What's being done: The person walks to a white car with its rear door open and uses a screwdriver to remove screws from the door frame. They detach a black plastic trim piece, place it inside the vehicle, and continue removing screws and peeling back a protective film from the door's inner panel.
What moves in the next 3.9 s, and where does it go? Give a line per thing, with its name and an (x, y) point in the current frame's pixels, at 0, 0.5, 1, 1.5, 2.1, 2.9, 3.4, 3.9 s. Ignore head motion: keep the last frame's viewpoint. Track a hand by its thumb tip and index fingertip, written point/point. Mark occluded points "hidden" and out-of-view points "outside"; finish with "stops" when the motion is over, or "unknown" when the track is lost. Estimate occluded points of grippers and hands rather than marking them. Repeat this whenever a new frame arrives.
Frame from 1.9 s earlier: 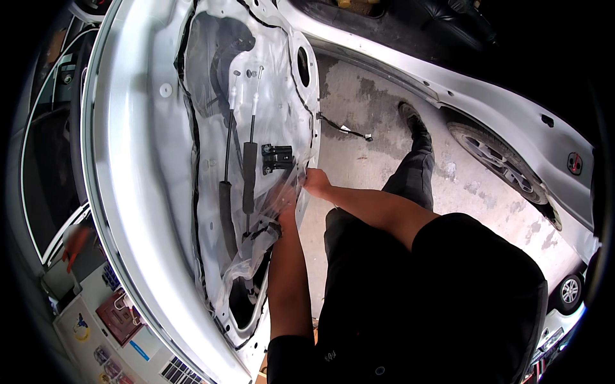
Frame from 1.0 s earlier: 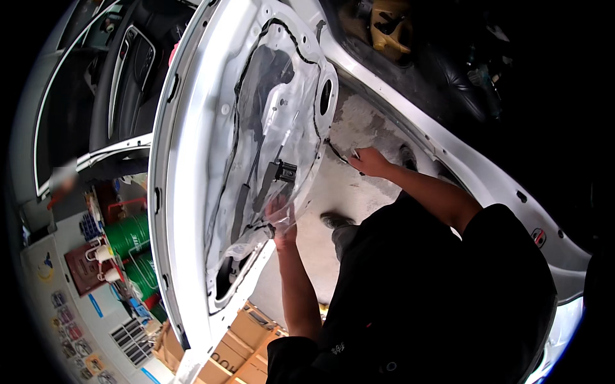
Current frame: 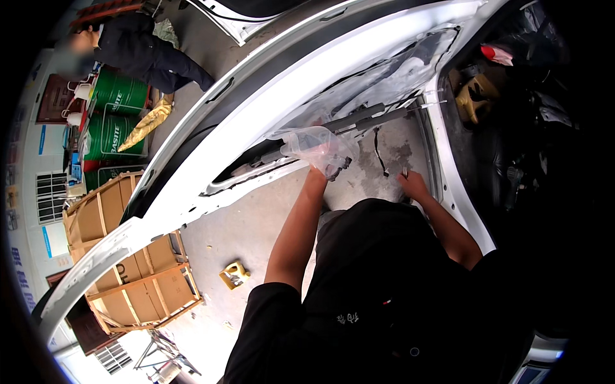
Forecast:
translucent plastic protective film: (351, 110) (348, 110) (353, 95) (352, 93) (355, 92) (366, 87) (356, 78) (356, 74)
white rear car door: (298, 101) (304, 96) (343, 75) (351, 68) stops
small metal screwdriver: (405, 173) (403, 180) hidden hidden (448, 101) hidden hidden hidden
left hand: (340, 137)/(330, 127) (309, 126)/(313, 119) (324, 126)/(320, 127) (318, 130)/(315, 124) (312, 172)/(310, 158) (372, 207)/(374, 200) (451, 36)/(447, 45) (440, 28)/(442, 37)
right hand: (397, 177)/(402, 179) (399, 183)/(404, 187) (404, 188)/(406, 190) (415, 223)/(414, 223) (439, 103)/(442, 104) (444, 30)/(444, 35) (451, 32)/(446, 40) (443, 27)/(441, 31)

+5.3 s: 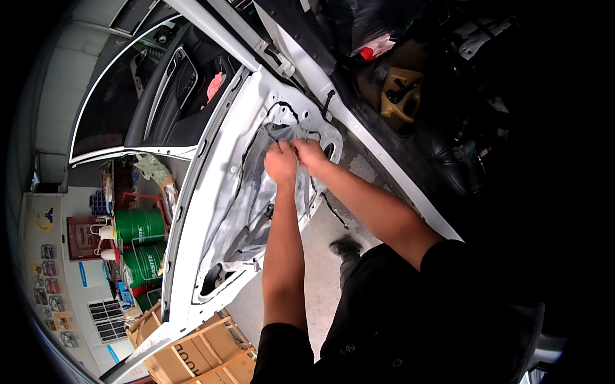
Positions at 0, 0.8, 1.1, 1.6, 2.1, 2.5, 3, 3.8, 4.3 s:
translucent plastic protective film: (261, 197) (257, 195) (263, 197) (282, 214) (292, 209) (291, 210) (273, 213) (275, 213) (292, 207)
white rear car door: (240, 192) (240, 192) (240, 192) (240, 192) (240, 192) (240, 192) (240, 192) (222, 233) (247, 206)
small metal screwdriver: hidden (312, 134) (319, 155) (342, 179) (352, 179) (366, 140) (340, 135) (295, 129) (315, 133)
left hand: (281, 142)/(281, 150) (268, 134)/(271, 143) (285, 167)/(283, 177) (324, 206)/(321, 217) (343, 224)/(335, 208) (317, 232)/(316, 225) (277, 250)/(263, 249) (272, 261)/(271, 254) (280, 235)/(271, 230)
right hand: (291, 144)/(293, 151) (299, 140)/(304, 147) (312, 163)/(314, 169) (331, 184)/(341, 191) (342, 184)/(351, 187) (355, 147)/(364, 151) (298, 156)/(299, 155) (293, 140)/(289, 133) (311, 141)/(310, 131)

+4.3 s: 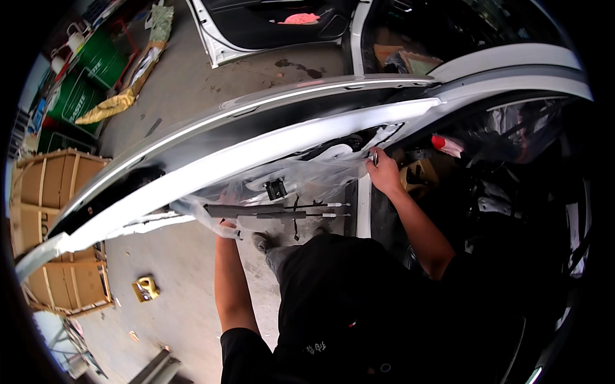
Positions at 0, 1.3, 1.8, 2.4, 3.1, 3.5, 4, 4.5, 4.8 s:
translucent plastic protective film: (283, 187) (291, 200) (286, 197) (250, 193) stops
white rear car door: (259, 154) (265, 170) (240, 142) stops
small metal screwdriver: (375, 158) (375, 196) (372, 167) (351, 139) (355, 134) (359, 134) (357, 134) (356, 134) (373, 168)
left hand: (241, 198)/(236, 185) (235, 208)/(235, 206) (226, 228)/(225, 224) (255, 265)/(254, 262) (300, 259)/(301, 254) (348, 151)/(340, 137) (353, 142)/(347, 138) (349, 137)/(345, 134) (347, 143)/(348, 133)
right hand: (368, 161)/(371, 152) (367, 197)/(368, 194) (363, 165)/(366, 162) (343, 149)/(352, 149) (344, 144)/(353, 145) (344, 140)/(353, 143) (341, 141)/(352, 145) (342, 143)/(353, 147) (364, 168)/(366, 170)

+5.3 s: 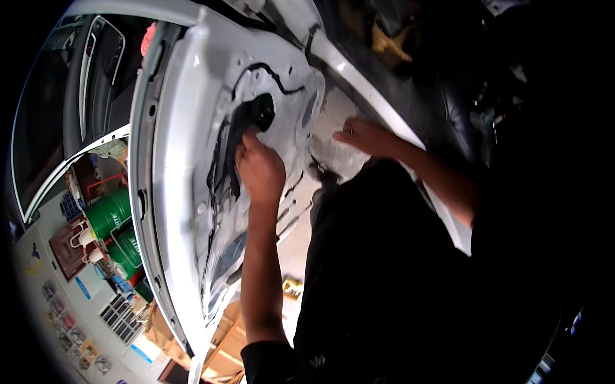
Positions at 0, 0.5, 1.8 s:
left hand: (260, 152)/(253, 131) (253, 147)/(250, 132) (250, 131)/(251, 126)
right hand: (332, 134)/(348, 135) (307, 124)/(319, 116) (282, 130)/(279, 121)

